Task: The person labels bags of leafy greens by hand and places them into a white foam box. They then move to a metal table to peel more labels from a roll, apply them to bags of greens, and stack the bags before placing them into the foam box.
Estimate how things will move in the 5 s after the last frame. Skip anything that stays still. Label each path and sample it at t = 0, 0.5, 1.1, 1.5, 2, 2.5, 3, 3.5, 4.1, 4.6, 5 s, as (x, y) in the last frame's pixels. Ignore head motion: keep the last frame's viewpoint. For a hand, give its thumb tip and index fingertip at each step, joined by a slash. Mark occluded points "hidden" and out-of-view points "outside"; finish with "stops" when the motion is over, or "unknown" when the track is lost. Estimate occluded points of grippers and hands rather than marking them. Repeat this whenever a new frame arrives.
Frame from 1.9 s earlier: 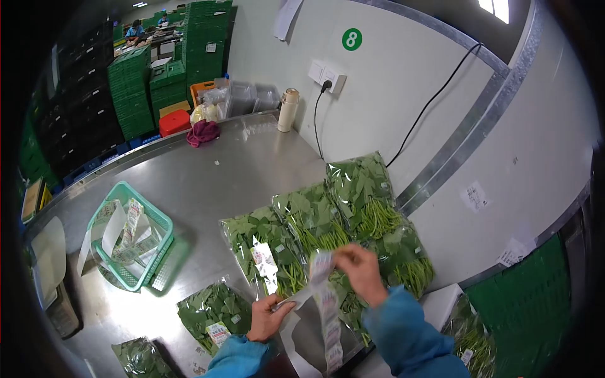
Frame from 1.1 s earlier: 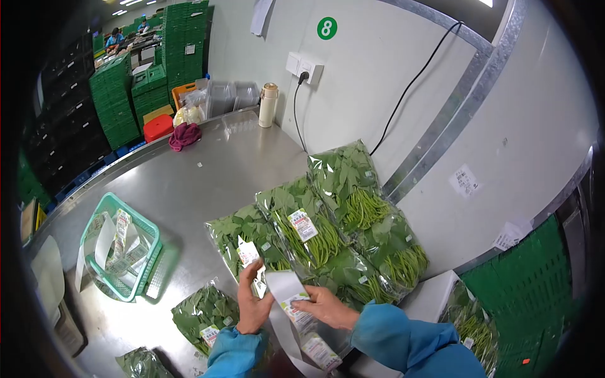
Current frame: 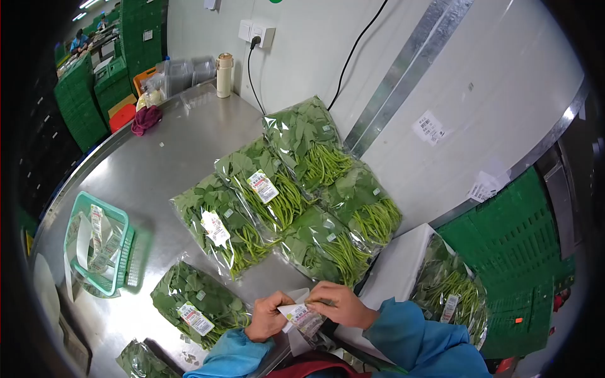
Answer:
strip of labels on white backing: (301, 323) (297, 328) (254, 298) (231, 306) (249, 306) (235, 309) (236, 294) (248, 300) (264, 255) (244, 237) (259, 257)
bag of leafy greens: (219, 227) (219, 227) (209, 220) (194, 231) (190, 236) stops
bag of leafy greens: (261, 185) (261, 185) (261, 185) (256, 184) (237, 172) (214, 171) (183, 218) (176, 216) stops
bag of leafy greens: (324, 248) (324, 248) (288, 277) (287, 293) stops
printed sticker label: (263, 186) (263, 186) (263, 186) (259, 186) (227, 169) (203, 175) (182, 227) (174, 227) stops
printed sticker label: (298, 315) (320, 257) (297, 291) (280, 307) stops
printed sticker label: hidden hidden hidden hidden hidden hidden (232, 284) (240, 280) (261, 182) (253, 186) (253, 186)
left hand: (296, 307)/(291, 307) (291, 318)/(293, 313) (222, 267)/(223, 258) (202, 281)/(200, 277) (241, 286)/(238, 281) (220, 291)/(218, 287) (215, 264)/(214, 267) (233, 263)/(230, 260) (231, 269)/(230, 261) (219, 240)/(212, 235) (248, 229)/(245, 223)
right hand: (312, 306)/(309, 301) (318, 257)/(321, 245) (285, 269)/(299, 247) (288, 200)/(297, 204) (261, 200)/(262, 201) (227, 184)/(232, 184) (243, 250)/(237, 246) (246, 266)/(242, 260) (268, 165)/(267, 161) (250, 199)/(247, 190) (265, 246)/(263, 240)

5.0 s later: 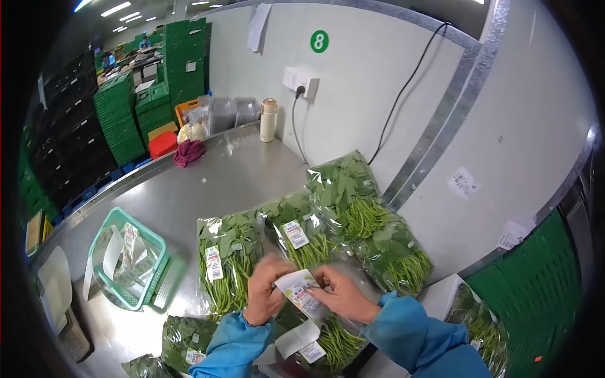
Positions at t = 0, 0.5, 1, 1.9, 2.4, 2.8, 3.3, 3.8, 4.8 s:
strip of labels on white backing: (301, 302) (330, 278) (319, 274) (294, 281) (324, 279) (332, 289) (342, 291) (330, 297) (343, 298)
bag of leafy greens: (347, 197) (347, 197) (347, 196) (271, 247) stops
bag of leafy greens: (395, 257) (395, 257) (395, 257) (395, 257) (395, 257) (395, 257) (395, 257) (394, 258) (317, 329)
printed sticker label: (304, 296) (370, 213) (351, 203) (270, 255) stops
printed sticker label: hidden hidden hidden hidden (327, 283) (338, 287) (403, 266) (393, 274) hidden
left hand: (293, 277)/(292, 272) (311, 285)/(306, 285) (304, 258)/(305, 254) (272, 280)/(269, 277) (317, 269)/(322, 262) (330, 283)/(327, 283) (330, 283)/(333, 275) (327, 281)/(322, 282) (342, 277)/(340, 265)
right hand: (308, 293)/(305, 287) (373, 205)/(373, 197) (367, 195)/(382, 190) (309, 251)/(302, 252) (336, 272)/(332, 256) (354, 284)/(351, 278) (400, 265)/(400, 255) (408, 261)/(415, 255) (366, 294)/(359, 289)

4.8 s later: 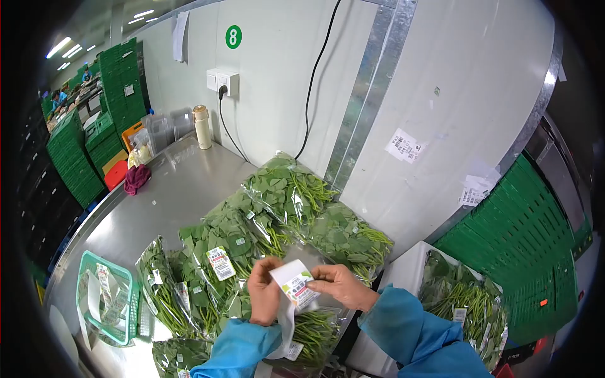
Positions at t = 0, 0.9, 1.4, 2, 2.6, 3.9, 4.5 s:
strip of labels on white backing: (289, 295) (302, 300) (284, 299) (277, 297) (280, 308) (293, 298) (287, 297)
bag of leafy greens: (350, 241) (350, 241) (343, 241) (329, 264) (316, 258) stops
bag of leafy greens: (290, 191) (290, 191) (290, 191) (290, 191) (290, 191) (290, 191) (279, 198)
printed sticker label: (301, 288) (360, 248) (353, 255) (334, 283) hidden (327, 280) (327, 280)
printed sticker label: hidden hidden hidden hidden (284, 295) (286, 196) (287, 205)
left hand: (284, 273)/(279, 261) (293, 289)/(293, 282) (278, 286)/(275, 284) (269, 274)/(268, 268) (277, 283)/(275, 275) (285, 291)/(274, 292) (279, 287)/(271, 290)
right hand: (309, 287)/(303, 283) (360, 240)/(358, 235) (358, 242)/(370, 231) (315, 261)/(309, 251) (284, 282)/(279, 273) (289, 192)/(292, 182) (294, 199)/(311, 184)

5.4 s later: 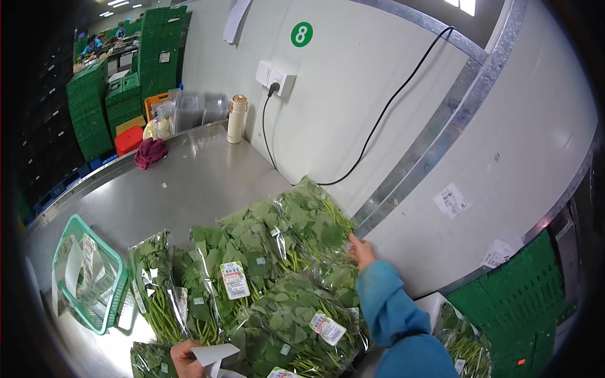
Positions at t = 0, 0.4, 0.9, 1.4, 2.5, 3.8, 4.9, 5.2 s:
strip of labels on white backing: (216, 359) (195, 359) (189, 374) outside outside stops
bag of leafy greens: (317, 215) (314, 205) (303, 192) (309, 220) (307, 225) (189, 264) outside hidden
bag of leafy greens: hidden hidden hidden hidden hidden (311, 235) (337, 242) (308, 338)
left hand: (209, 352)/(208, 351) (200, 363)/(199, 357) (193, 374)/(192, 372) outside outside (175, 288)/(178, 275) unknown
right hand: (349, 237)/(348, 241) (333, 208)/(333, 205) (336, 204)/(332, 201) (344, 241)/(340, 241) (347, 247)/(341, 248) (284, 265)/(281, 256) (358, 230)/(365, 219) (378, 331)/(392, 324)

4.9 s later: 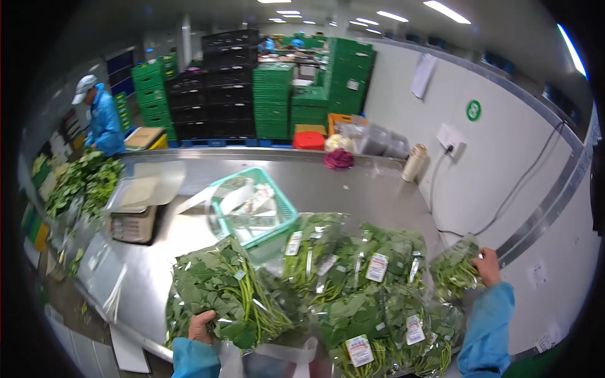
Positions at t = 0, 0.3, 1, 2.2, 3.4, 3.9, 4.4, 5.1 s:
bag of leafy greens: (232, 293) (194, 328) (129, 328) (143, 284) stops
bag of leafy greens: (457, 268) (423, 296) (198, 312) (188, 249) stops
left hand: (210, 314)/(213, 302) (183, 349)/(187, 340) (118, 337)/(124, 328) unknown
right hand: (473, 261)/(480, 257) (466, 294)/(474, 293) (184, 306)/(190, 308) outside unknown

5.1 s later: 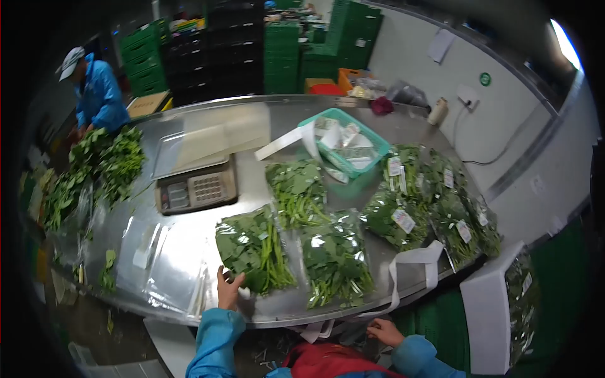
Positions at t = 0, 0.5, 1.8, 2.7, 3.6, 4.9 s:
bag of leafy greens: (336, 262) (332, 259) hidden hidden (344, 286) (344, 286)
left hand: (240, 275)/(220, 265) (310, 285)/(291, 265) (439, 299)/(434, 286) (518, 312)/(522, 302) (503, 261)/(505, 247) (417, 293)/(408, 286)
right hand: (370, 328)/(369, 329) (366, 268)/(376, 263) (516, 343)/(518, 340) (536, 337)/(542, 331) (524, 334)/(532, 325) (523, 260)/(520, 252)

